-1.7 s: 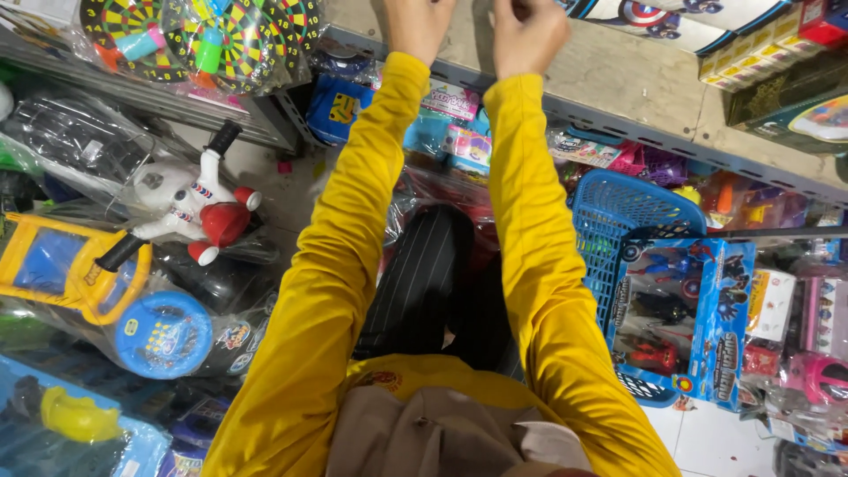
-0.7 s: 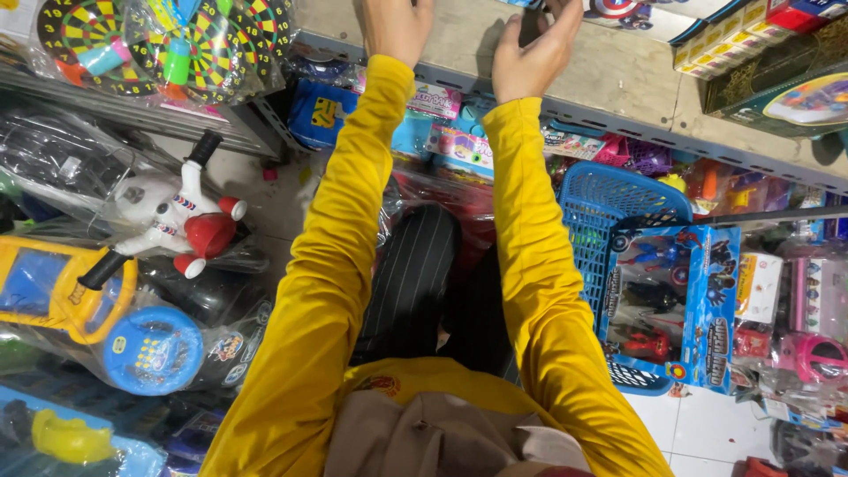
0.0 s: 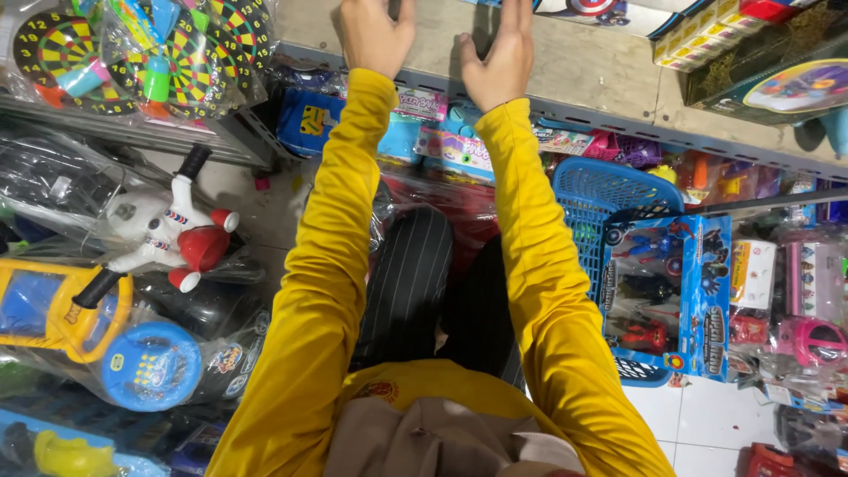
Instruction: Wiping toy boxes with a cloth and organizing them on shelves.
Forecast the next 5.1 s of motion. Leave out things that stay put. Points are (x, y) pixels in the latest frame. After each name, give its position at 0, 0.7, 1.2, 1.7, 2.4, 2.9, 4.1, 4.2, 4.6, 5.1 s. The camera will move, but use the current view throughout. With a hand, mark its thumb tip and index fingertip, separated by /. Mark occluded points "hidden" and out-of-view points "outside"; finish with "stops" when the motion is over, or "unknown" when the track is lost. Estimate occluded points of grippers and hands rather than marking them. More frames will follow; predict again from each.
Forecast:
red toy duck: hidden hidden hidden (762, 34) (548, 111) (508, 78) (428, 69) stops
left hand: outside (402, 8)/outside (408, 14)/outside (403, 29)/outside (444, 81)/(449, 25) (428, 73)/(422, 35) (432, 18)/outside (496, 18)/outside (547, 3)/outside (542, 14)/outside

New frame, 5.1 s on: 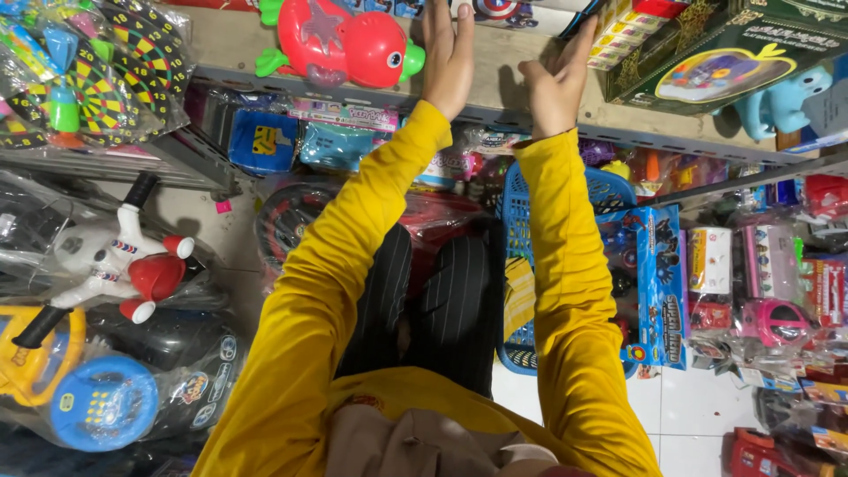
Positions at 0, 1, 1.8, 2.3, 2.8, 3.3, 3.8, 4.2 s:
stack of white Avengers figure boxes: (519, 13) (533, 21) (549, 69) (548, 89) (551, 126) (545, 140) (541, 235) (581, 280)
left hand: (466, 13)/outside (494, 37)/(441, 1) (442, 140)/(433, 95) (422, 158)/(424, 114) (421, 104)/(437, 90) (434, 98)/(500, 110) (436, 226)/(475, 217) (483, 292)/(485, 245)
right hand: (525, 69)/(596, 13) (565, 101)/(591, 45) (579, 180)/(603, 139) (572, 183)/(602, 142) (640, 146)/(606, 125) (662, 136)/(613, 119) (626, 309)/(594, 261) (642, 380)/(628, 334)

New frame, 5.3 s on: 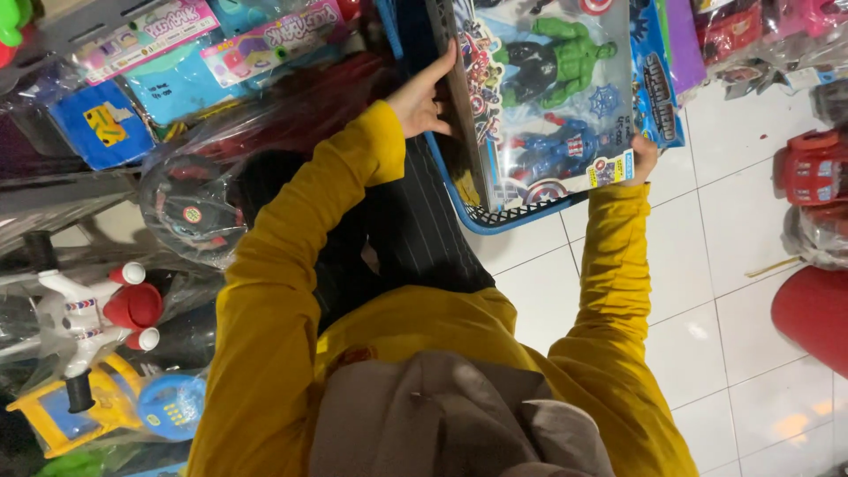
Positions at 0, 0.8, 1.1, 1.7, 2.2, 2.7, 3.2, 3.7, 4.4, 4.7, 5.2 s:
stack of white Avengers figure boxes: (550, 93) (504, 46) (507, 35) (302, 145) stops
blue Super Hero figure box: (653, 77) (653, 77) (637, 65) (630, 56) (681, 73) (469, 123) (339, 137) (315, 161) (300, 165) (305, 171) (289, 206)
yellow cloth: (466, 183) (466, 183) (466, 183) (466, 183) (466, 183) hidden hidden hidden hidden hidden (544, 121)
left hand: (448, 49)/(453, 59) (442, 21)/(454, 49) (453, 19)/(452, 37) (433, 41)/(423, 29) (415, 42)/outside (332, 130)/(328, 85) (191, 205)/(192, 171) (205, 219)/(208, 191) (190, 228)/(191, 195) (197, 231)/(200, 200) (180, 264)/(191, 231)
right hand: (640, 137)/(610, 100) (589, 97)/(560, 68) (605, 113)/(597, 91) (616, 124)/(655, 105) (708, 157)/(772, 138) (616, 117)/(668, 64) (532, 65)/(524, 44) (520, 70)/(517, 39) (496, 82)/(498, 41) (493, 103)/(497, 57) (576, 108)/(579, 77)

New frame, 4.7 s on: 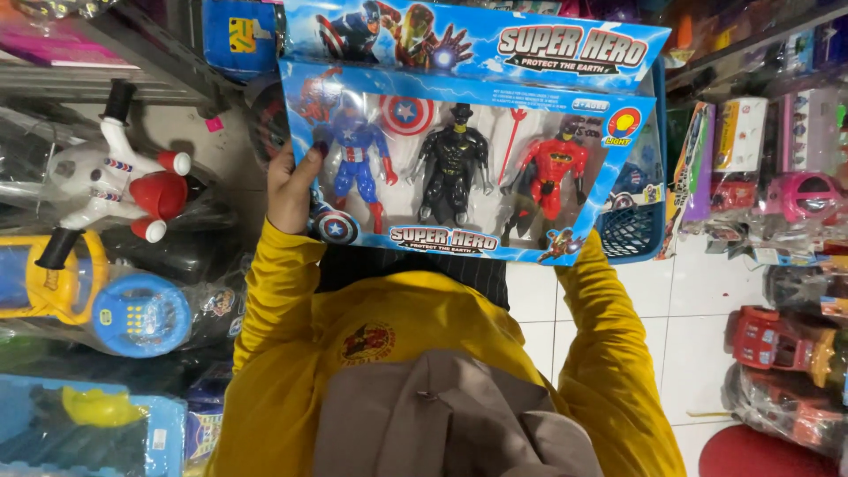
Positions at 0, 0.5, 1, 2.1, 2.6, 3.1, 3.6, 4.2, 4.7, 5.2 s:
blue Super Hero figure box: (464, 139) (429, 160) (424, 179) (422, 191) (434, 199) (416, 183) (423, 200) (421, 202) (407, 180) (400, 139)
yellow cloth: hidden (621, 194) (583, 227) (602, 251) (623, 226) (590, 235) (607, 229) (613, 236) (583, 229) (585, 232)
left hand: (317, 151)/(326, 130) (289, 171)/(303, 151) (297, 184)/(289, 138) (274, 199)/(248, 135) (295, 206)/(266, 147) (277, 210)/(246, 142) (278, 217)/(253, 146) (266, 210)/(239, 142) (260, 208)/(233, 143) (250, 185)/(205, 126)
right hand: (570, 170)/(585, 137) (638, 200)/(648, 178) (582, 247)/(588, 194) (576, 284)/(615, 210) (580, 274)/(578, 258) (559, 270)/(603, 208) (557, 267)/(591, 210) (557, 277)/(597, 210) (551, 269)/(581, 212) (537, 263)/(567, 208)

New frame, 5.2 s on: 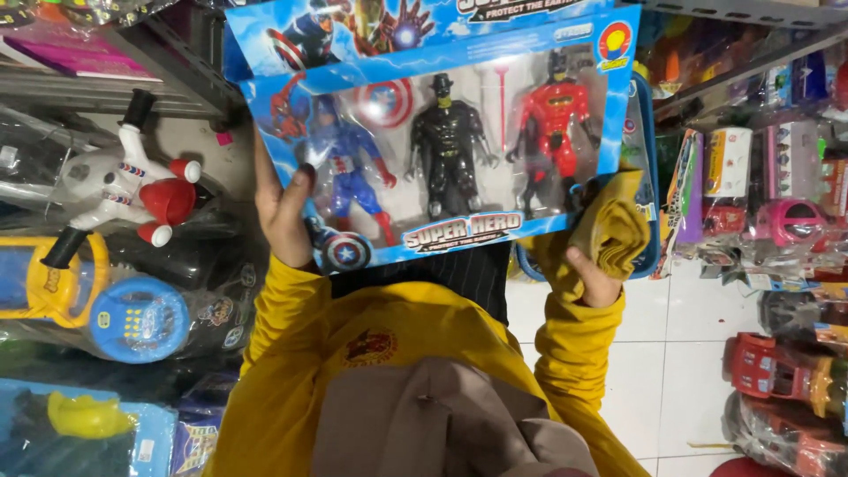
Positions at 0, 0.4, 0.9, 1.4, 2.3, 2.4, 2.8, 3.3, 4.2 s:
blue Super Hero figure box: (444, 133) (490, 153) (490, 188) (473, 177) (472, 183) (472, 184) (476, 177) (454, 150) (433, 145)
yellow cloth: (604, 232) (650, 216) (664, 155) (616, 177) (624, 165) (635, 156) (624, 162) (586, 172) (547, 196)
left hand: (302, 171)/(263, 116) (388, 251)/(366, 189) (415, 255)/(428, 199) (391, 237)/(376, 143) (385, 244)/(377, 159) (387, 247)/(379, 158) (391, 246)/(383, 168) (378, 237)/(367, 170) (367, 239)/(359, 178)
right hand: (560, 259)/(589, 208) (579, 222)/(599, 205) (612, 182)/(616, 172) (565, 218)/(593, 174) (564, 199)/(596, 152) (581, 188)/(601, 151) (570, 193)/(587, 160) (553, 192)/(574, 155) (522, 218)/(557, 173)

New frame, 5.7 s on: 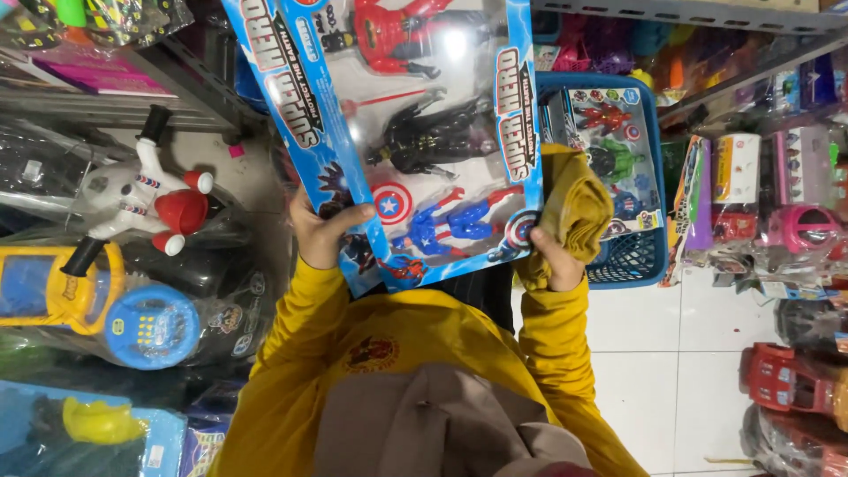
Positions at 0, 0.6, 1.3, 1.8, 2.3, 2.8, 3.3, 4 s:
blue Super Hero figure box: (404, 126) (430, 170) (441, 211) (434, 211) (424, 179) (425, 185) (436, 201) (487, 152)
yellow cloth: (572, 205) (631, 179) (625, 192) (618, 196) (586, 217) (576, 222) (615, 203) (694, 152)
left hand: (368, 209)/(350, 177) (249, 191)/(292, 141) (332, 230)/(316, 130) (314, 236)/(305, 141) (299, 222)/(279, 118) (299, 224)/(277, 126) (312, 230)/(298, 131) (275, 151)/(334, 129)
right hand: (529, 238)/(546, 199) (596, 208)/(625, 165) (576, 224)/(604, 182) (568, 228)/(594, 186) (555, 237)/(580, 197) (548, 241)/(567, 199) (565, 227)/(583, 184) (640, 168)/(652, 142)

